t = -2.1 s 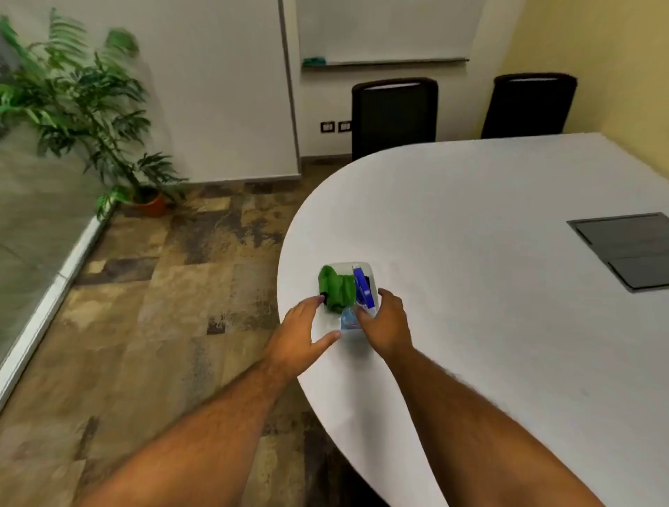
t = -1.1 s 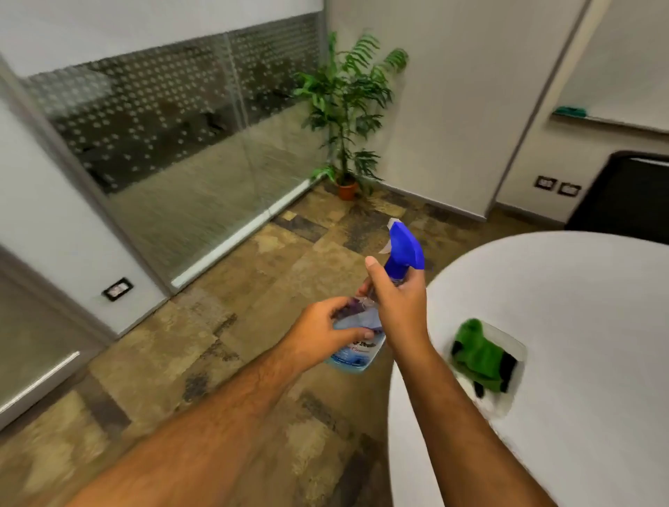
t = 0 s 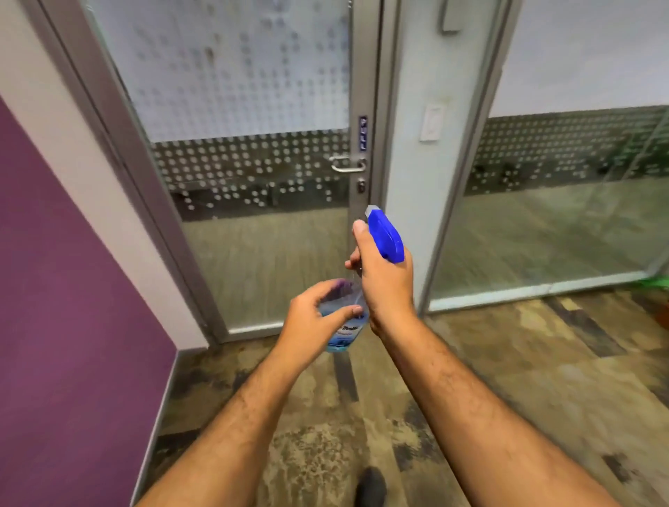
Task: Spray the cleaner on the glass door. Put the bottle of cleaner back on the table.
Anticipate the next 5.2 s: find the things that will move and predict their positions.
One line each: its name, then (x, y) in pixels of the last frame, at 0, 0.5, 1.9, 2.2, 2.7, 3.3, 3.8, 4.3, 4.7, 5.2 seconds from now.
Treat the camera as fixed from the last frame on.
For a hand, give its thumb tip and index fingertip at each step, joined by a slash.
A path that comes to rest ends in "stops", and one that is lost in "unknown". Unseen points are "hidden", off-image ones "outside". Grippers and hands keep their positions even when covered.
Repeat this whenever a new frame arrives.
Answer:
spray bottle with blue trigger: (361, 287) (287, 171) (225, 97) (235, 98) (230, 100) (228, 105) (254, 123) (325, 160) (444, 224) (648, 356)
left hand: (356, 301)/(347, 277) (286, 185)/(278, 172) (226, 93)/(225, 82) (235, 97)/(235, 84) (229, 99)/(228, 90) (226, 103)/(227, 93) (250, 132)/(250, 114) (321, 167)/(324, 151) (438, 232)/(447, 215) (641, 367)/(665, 354)
right hand: (354, 218)/(348, 239) (273, 106)/(282, 122) (205, 39)/(208, 51) (215, 41)/(218, 50) (203, 49)/(209, 56) (207, 57)/(212, 63) (232, 99)/(239, 93) (308, 138)/(316, 134) (434, 201)/(447, 201) (650, 329)/outside

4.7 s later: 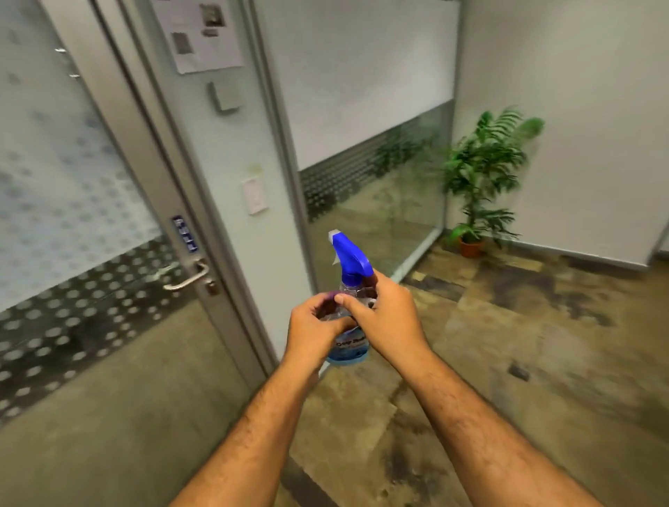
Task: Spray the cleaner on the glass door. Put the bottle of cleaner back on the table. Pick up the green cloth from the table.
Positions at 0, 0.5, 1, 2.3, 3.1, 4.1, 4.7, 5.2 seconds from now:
spray bottle with blue trigger: (351, 305) (561, 324) outside outside outside outside hidden hidden
green cloth with black trim: hidden outside outside outside outside outside (559, 319) (392, 327)
left hand: (354, 320)/(351, 297) (570, 338)/(572, 318) outside outside outside outside (516, 284)/(497, 284) (346, 308)/(352, 310)
right hand: (338, 295)/(347, 286) (566, 310)/(579, 299) outside outside outside outside (583, 286)/(557, 294) (406, 289)/(381, 308)

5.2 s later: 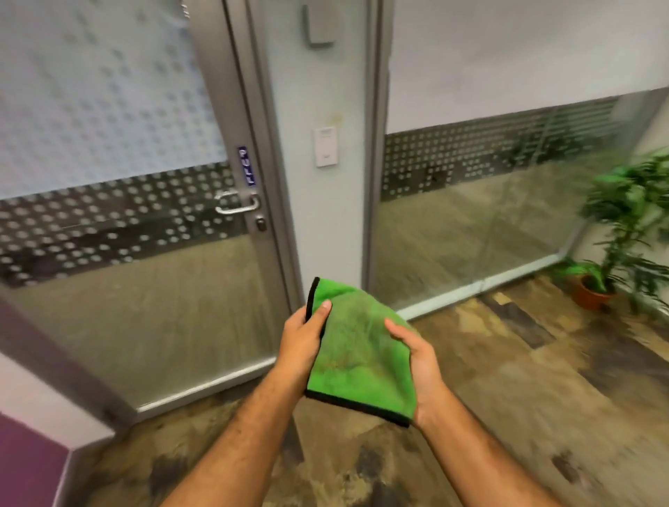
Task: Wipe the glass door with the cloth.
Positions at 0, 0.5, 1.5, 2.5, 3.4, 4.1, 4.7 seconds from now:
green cloth with black trim: (361, 351) (268, 207) (95, 122) (50, 10) (49, 139) outside outside
left hand: (327, 305)/(334, 309) (208, 216)/(197, 212) outside outside outside outside outside
right hand: (380, 322)/(354, 325) (261, 183)/(247, 193) (52, 111)/(80, 142) outside (46, 159)/(7, 139) outside outside

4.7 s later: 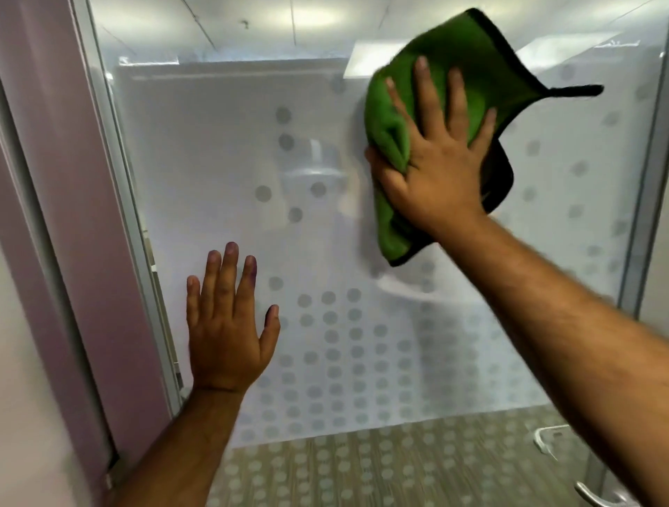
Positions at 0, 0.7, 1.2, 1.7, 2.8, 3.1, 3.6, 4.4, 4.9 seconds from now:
green cloth with black trim: (444, 131) (390, 473) (481, 304) (358, 218) (311, 321) (459, 295) (530, 151) (450, 426) (418, 390)
left hand: (270, 302)/(242, 256) (280, 331)/(251, 290) (279, 331)/(249, 291) (281, 333)/(252, 291) (254, 360)/(212, 306) (292, 350)/(261, 294) (309, 324)/(276, 274) (320, 404)/(298, 343) (312, 418)/(298, 354)
right hand: (365, 157)/(384, 95) (401, 495)/(399, 448) (461, 333)/(428, 302) (317, 263)/(305, 209) (303, 362)/(270, 338) (453, 330)/(408, 304) (426, 183)/(465, 120) (460, 454)/(444, 425) (364, 437)/(378, 365)

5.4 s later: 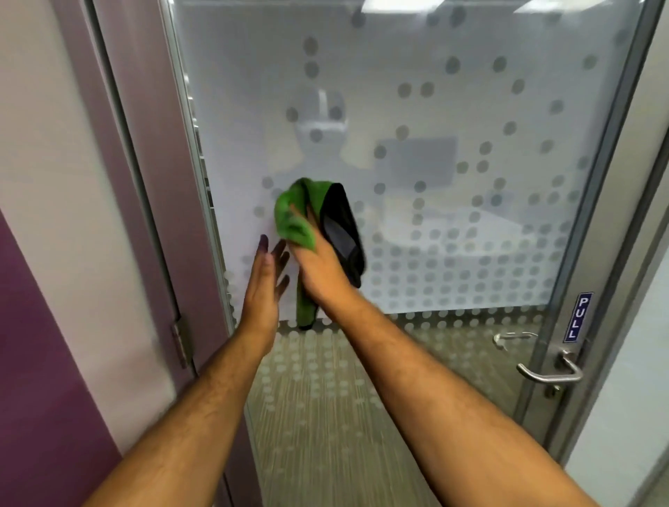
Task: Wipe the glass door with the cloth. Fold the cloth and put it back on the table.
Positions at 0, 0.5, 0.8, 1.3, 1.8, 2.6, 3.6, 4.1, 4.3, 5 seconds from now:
green cloth with black trim: (319, 238) (358, 331) (394, 401) outside outside outside hidden hidden hidden hidden
left hand: (267, 252)/(270, 237) (305, 306)/(340, 314) (365, 364)/(373, 364) (447, 462)/(471, 472) outside outside unknown
right hand: (292, 231)/(293, 208) (382, 273)/(357, 280) (423, 362)/(395, 369) outside/(573, 496) outside outside unknown

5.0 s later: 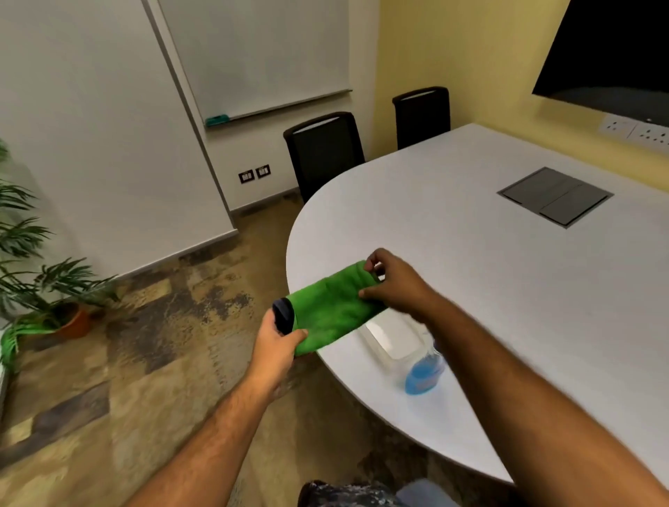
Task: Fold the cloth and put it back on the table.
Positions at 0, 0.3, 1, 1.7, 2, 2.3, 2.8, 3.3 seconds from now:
spray bottle with blue trigger: (429, 369) (429, 369) (429, 369) (429, 369) (429, 369) (427, 364) (415, 310) (404, 324)
green cloth with black trim: (329, 307) (371, 290) (396, 291) (402, 294) stops
left hand: (307, 334)/(297, 308) (345, 320)/(327, 304) (386, 337)/(375, 309) (401, 352)/(399, 331) (424, 385)/(413, 353) (438, 375)/(421, 355) (431, 321)/(411, 311) (412, 336)/(398, 330)
right hand: (365, 294)/(371, 272) (396, 284)/(395, 264) (409, 305)/(403, 291) (421, 316)/(410, 309) (447, 357)/(420, 342) (437, 374)/(422, 355) (429, 321)/(416, 305) (414, 331)/(408, 321)

